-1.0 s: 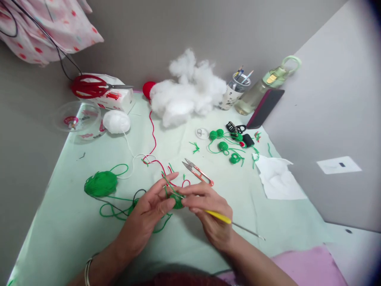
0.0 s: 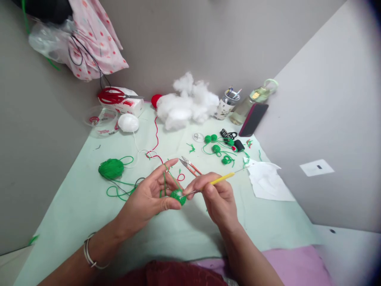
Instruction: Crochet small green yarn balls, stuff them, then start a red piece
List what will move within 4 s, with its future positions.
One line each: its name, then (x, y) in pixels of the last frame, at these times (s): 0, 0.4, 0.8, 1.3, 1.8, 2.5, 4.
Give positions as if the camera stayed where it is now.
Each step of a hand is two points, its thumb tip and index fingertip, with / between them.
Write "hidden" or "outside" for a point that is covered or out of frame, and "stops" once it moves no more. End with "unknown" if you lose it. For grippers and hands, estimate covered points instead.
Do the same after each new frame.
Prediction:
small green crocheted ball: (179, 197) (176, 195) (183, 193) (190, 200) (180, 193) (176, 193) (181, 192)
yellow-handled crochet hook: (221, 180) (228, 202) (220, 255) (235, 251) (238, 192) (222, 175) (226, 178)
left hand: (185, 201)/(177, 160) (183, 196)/(173, 158) (191, 191)/(174, 156) (192, 193)/(199, 167) (184, 189)/(185, 159) (180, 179)/(192, 167) (188, 198)/(181, 158)
right hand: (205, 186)/(195, 189) (201, 200)/(188, 199) (193, 208)/(184, 214) (203, 212)/(197, 212) (214, 190)/(206, 190) (209, 178)/(203, 183) (208, 183)/(199, 184)

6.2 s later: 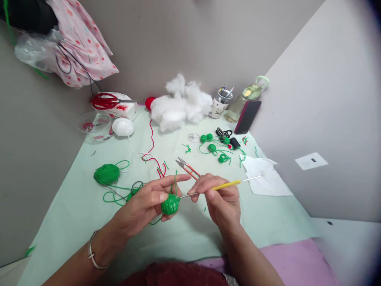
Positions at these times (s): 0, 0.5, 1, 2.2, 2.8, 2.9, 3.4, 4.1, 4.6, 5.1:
small green crocheted ball: (170, 204) (181, 201) (178, 196) (178, 191) (179, 192) (180, 194) (183, 197) (180, 198) (173, 194) (172, 195)
yellow-handled crochet hook: (226, 185) (220, 193) (217, 184) (219, 240) (224, 238) (227, 230) (229, 216) (239, 227) (236, 209) (222, 177)
left hand: (172, 193)/(190, 176) (183, 203)/(187, 172) (186, 200)/(184, 169) (180, 194)/(177, 169) (180, 196)/(175, 168) (181, 198)/(175, 171) (188, 201)/(175, 162) (184, 203)/(184, 166) (177, 196)/(178, 163) (172, 181)/(187, 172)
right hand: (207, 191)/(197, 192) (195, 192)/(188, 193) (199, 187)/(191, 187) (188, 205)/(179, 201) (190, 204)/(182, 200) (195, 205)/(184, 200) (199, 200)/(187, 197) (209, 208)/(198, 206) (205, 201)/(197, 200) (206, 182)/(199, 185)

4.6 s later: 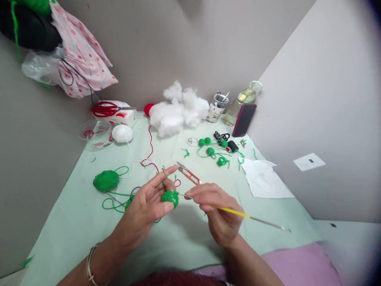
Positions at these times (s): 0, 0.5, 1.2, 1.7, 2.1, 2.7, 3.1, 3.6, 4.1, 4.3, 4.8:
small green crocheted ball: (170, 199) (169, 200) (176, 193) (175, 195) (175, 197) (173, 196) (176, 197) (181, 190) (174, 191) (173, 194) (175, 197)
yellow-handled crochet hook: (231, 211) (217, 180) (215, 187) (204, 183) (208, 201) (211, 199) (210, 188) (207, 179) (202, 185) (191, 213) (206, 194)
left hand: (175, 200)/(176, 167) (170, 185)/(185, 176) (179, 199)/(174, 167) (180, 199)/(168, 162) (180, 201)/(167, 161) (178, 200)/(164, 159) (179, 203)/(163, 159) (168, 179)/(176, 168) (174, 187)/(172, 168) (176, 191)/(171, 167) (177, 200)/(165, 164)
right hand: (201, 205)/(193, 203) (203, 186)/(196, 189) (195, 189)/(188, 187) (188, 192)/(184, 179) (184, 199)/(178, 195) (192, 196)/(184, 194) (202, 191)/(191, 194) (192, 178)/(186, 178) (183, 183)/(176, 183) (180, 193)/(169, 186) (186, 192)/(179, 190)

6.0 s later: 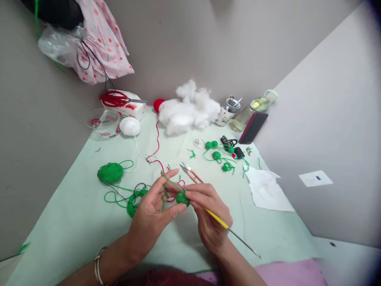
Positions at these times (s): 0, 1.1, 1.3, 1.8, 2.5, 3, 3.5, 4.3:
small green crocheted ball: (183, 199) (183, 201) (182, 201) (183, 202) (181, 203) (177, 202) (188, 201) (189, 207)
yellow-handled crochet hook: (216, 218) (234, 198) (234, 200) (232, 225) (231, 223) (227, 191) (222, 199) (227, 209)
left hand: (185, 201)/(177, 173) (184, 204)/(178, 170) (184, 204)/(177, 171) (184, 205)/(178, 174) (181, 199)/(180, 170) (178, 198)/(184, 172) (188, 201)/(181, 168) (191, 198)/(190, 171)
right hand: (192, 200)/(185, 195) (218, 199)/(204, 199) (217, 200)/(203, 200) (205, 216)/(192, 208) (204, 210)/(195, 204) (215, 191)/(204, 194) (198, 195)/(190, 192) (200, 200)/(191, 194)

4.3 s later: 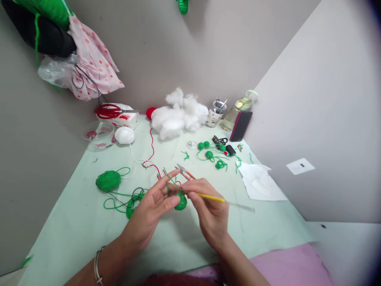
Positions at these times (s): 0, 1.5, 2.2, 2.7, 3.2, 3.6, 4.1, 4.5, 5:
small green crocheted ball: (180, 202) (179, 207) (181, 208) (179, 210) (181, 213) (185, 212) (176, 207) stops
yellow-handled crochet hook: (211, 198) (220, 195) (204, 218) (222, 189) (200, 224) (202, 222) (226, 201) stops
left hand: (181, 192)/(180, 169) (182, 193)/(181, 171) (184, 192)/(178, 169) (184, 194)/(183, 175) (184, 189)/(186, 175) (186, 192)/(185, 174) (181, 189)/(181, 185) (182, 190)/(179, 188) (183, 190)/(180, 190)
right hand: (189, 193)/(180, 188) (201, 192)/(191, 193) (187, 198)/(179, 191) (208, 188)/(201, 192) (190, 204)/(180, 196) (191, 201)/(183, 194) (203, 195)/(194, 194) stops

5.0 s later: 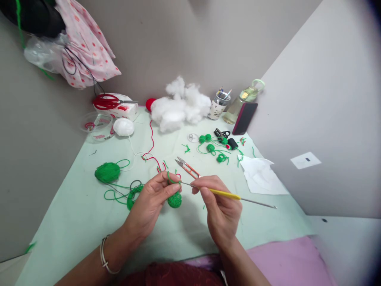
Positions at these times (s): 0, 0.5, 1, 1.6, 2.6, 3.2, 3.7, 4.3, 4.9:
small green crocheted ball: (174, 199) (177, 202) (175, 207) (176, 200) (182, 202) (173, 201) (159, 146) (139, 150) (171, 156)
yellow-handled crochet hook: (224, 194) (224, 207) (229, 189) (216, 188) (217, 181) (220, 177) (187, 140) (151, 133) (184, 153)
orange thread snips: (188, 167) (188, 167) (188, 167) (188, 167) (188, 167) (188, 167) (187, 167) (190, 157) (178, 168)
left hand: (182, 182)/(180, 182) (183, 183)/(181, 165) (184, 185)/(185, 169) (185, 184)/(186, 170) (186, 186)/(186, 179) (184, 187)/(185, 176) (156, 130)/(155, 135) (147, 124)/(145, 133) (168, 143)/(169, 149)
right hand: (201, 186)/(193, 186) (198, 192)/(189, 190) (208, 186)/(200, 186) (195, 184)/(186, 183) (202, 179)/(196, 181) (209, 173)/(202, 178) (188, 165)/(189, 162) (194, 159)/(190, 163) (172, 174)/(170, 165)

